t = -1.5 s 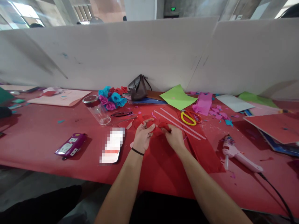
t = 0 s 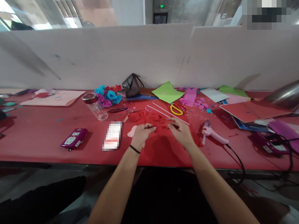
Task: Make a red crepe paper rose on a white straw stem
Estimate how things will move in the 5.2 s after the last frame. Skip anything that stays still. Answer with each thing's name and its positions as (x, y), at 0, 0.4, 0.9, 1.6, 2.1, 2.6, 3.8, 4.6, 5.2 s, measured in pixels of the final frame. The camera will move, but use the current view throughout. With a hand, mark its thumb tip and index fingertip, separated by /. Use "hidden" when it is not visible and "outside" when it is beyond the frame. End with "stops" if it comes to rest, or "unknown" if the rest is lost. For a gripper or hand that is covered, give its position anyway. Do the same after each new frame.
pink hot glue gun: (211, 133) (210, 131) (193, 143) (188, 156) (194, 155) (188, 155) (189, 155) (199, 127) (200, 127)
red crepe paper rose on a straw stem: (155, 128) (163, 142) (167, 143) (168, 144) (169, 145) (168, 143) (168, 143) (162, 133) (155, 117)
red crepe paper petal: (163, 126) (167, 145) (170, 145) (171, 148) (173, 147) (171, 147) (172, 147) hidden hidden
left hand: (158, 129)/(154, 130) (165, 141)/(163, 141) (165, 144)/(164, 142) (165, 146)/(164, 143) (165, 146)/(164, 143) (165, 146)/(164, 143) (165, 146)/(164, 143) (162, 136)/(158, 134) (158, 119)/(154, 118)
right hand: (173, 126)/(170, 121) (213, 136)/(213, 130) (189, 148)/(182, 144) (186, 158)/(189, 157) (192, 156)/(194, 154) (190, 154)/(192, 154) (192, 156)/(194, 155) (205, 130)/(201, 126) (160, 120)/(157, 119)

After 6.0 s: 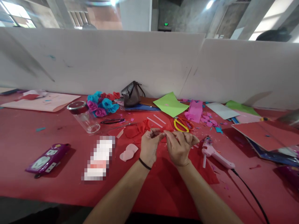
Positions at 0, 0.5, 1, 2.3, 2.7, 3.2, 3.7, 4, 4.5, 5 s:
red crepe paper rose on a straw stem: (162, 132) (153, 125) (165, 127) (173, 132) (174, 133) (166, 131) (164, 132) (164, 134) (162, 135) (164, 133)
left hand: (166, 134)/(159, 132) (159, 129)/(160, 133) (168, 137)/(166, 137) (172, 140)/(172, 140) (172, 139)/(172, 143) (164, 136)/(164, 140) (164, 138)/(163, 140) (165, 141)/(164, 140) (165, 141)/(161, 135) (165, 136)/(163, 134)
right hand: (167, 136)/(163, 131) (175, 132)/(173, 131) (167, 139)/(166, 141) (173, 139)/(174, 139) (174, 139)/(175, 138) (173, 138)/(169, 133) (165, 143)/(166, 139) (166, 143)/(166, 138) (166, 140)/(167, 139) (167, 138)/(167, 136)

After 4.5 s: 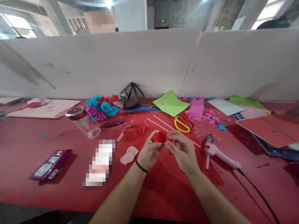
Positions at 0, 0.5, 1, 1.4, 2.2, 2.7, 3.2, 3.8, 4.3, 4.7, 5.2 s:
red crepe paper rose on a straw stem: (161, 137) (163, 134) (163, 136) (161, 134) (155, 131) (160, 132) (160, 133) (162, 133) (158, 131) (166, 133) (161, 128)
left hand: (164, 143)/(160, 137) (164, 138)/(162, 136) (164, 138)/(163, 135) (164, 139)/(162, 137) (160, 134)/(159, 132) (164, 137)/(162, 135) (165, 138)/(162, 137) (166, 139)/(163, 137) (163, 135)/(162, 134) (168, 140)/(166, 134) (164, 137)/(162, 135)
right hand: (165, 142)/(165, 141) (166, 140)/(166, 138) (166, 141)/(165, 139) (167, 142)/(164, 139) (166, 142)/(162, 139) (164, 141)/(165, 135) (166, 139)/(165, 138) (168, 140)/(165, 140) (163, 139)/(163, 137) (164, 140)/(161, 140) (165, 140)/(162, 140)

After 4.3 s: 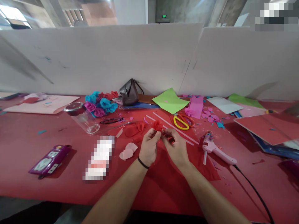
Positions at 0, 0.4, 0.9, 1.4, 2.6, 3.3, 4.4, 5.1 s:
pink hot glue gun: (215, 149) (215, 149) (215, 149) (215, 149) (202, 143) (191, 144) (216, 147) (221, 151)
red crepe paper rose on a straw stem: (157, 127) (165, 129) (161, 124) (156, 120) (168, 126) (169, 127) (162, 122) (162, 122)
left hand: (162, 131)/(161, 130) (167, 135)/(165, 130) (163, 134)/(161, 131) (160, 129)/(157, 128) (164, 137)/(163, 134) (165, 137)/(164, 134) (160, 132)/(158, 131) (161, 132)/(159, 130)
right hand: (162, 135)/(162, 133) (163, 136)/(160, 136) (164, 136)/(161, 136) (164, 137)/(161, 134) (195, 151)/(193, 157) (184, 150)/(187, 158) (221, 150)/(219, 144) (163, 130)/(164, 129)

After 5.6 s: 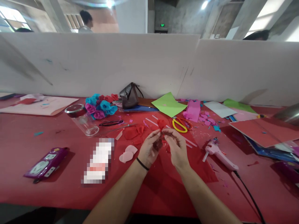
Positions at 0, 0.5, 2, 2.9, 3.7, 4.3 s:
red crepe paper rose on a straw stem: (162, 125) (159, 124) (163, 135) (160, 127) (165, 130) (165, 129)
right hand: (165, 136)/(163, 132) (175, 131)/(174, 135) (168, 133)/(168, 135) (174, 127)/(173, 131) (169, 135)/(169, 134) (170, 136)/(167, 133)

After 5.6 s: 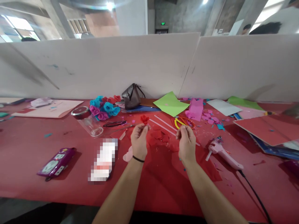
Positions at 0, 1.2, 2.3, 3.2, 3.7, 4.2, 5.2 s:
red crepe paper rose on a straw stem: (144, 119) (135, 119) (138, 118) (144, 120) (139, 121) (140, 122) (142, 123)
right hand: (183, 125)/(180, 134) (159, 138)/(159, 143) (185, 124)/(185, 123) (164, 139)/(161, 139) (162, 138)/(161, 139) (167, 139)/(161, 137) (169, 135)/(166, 130)

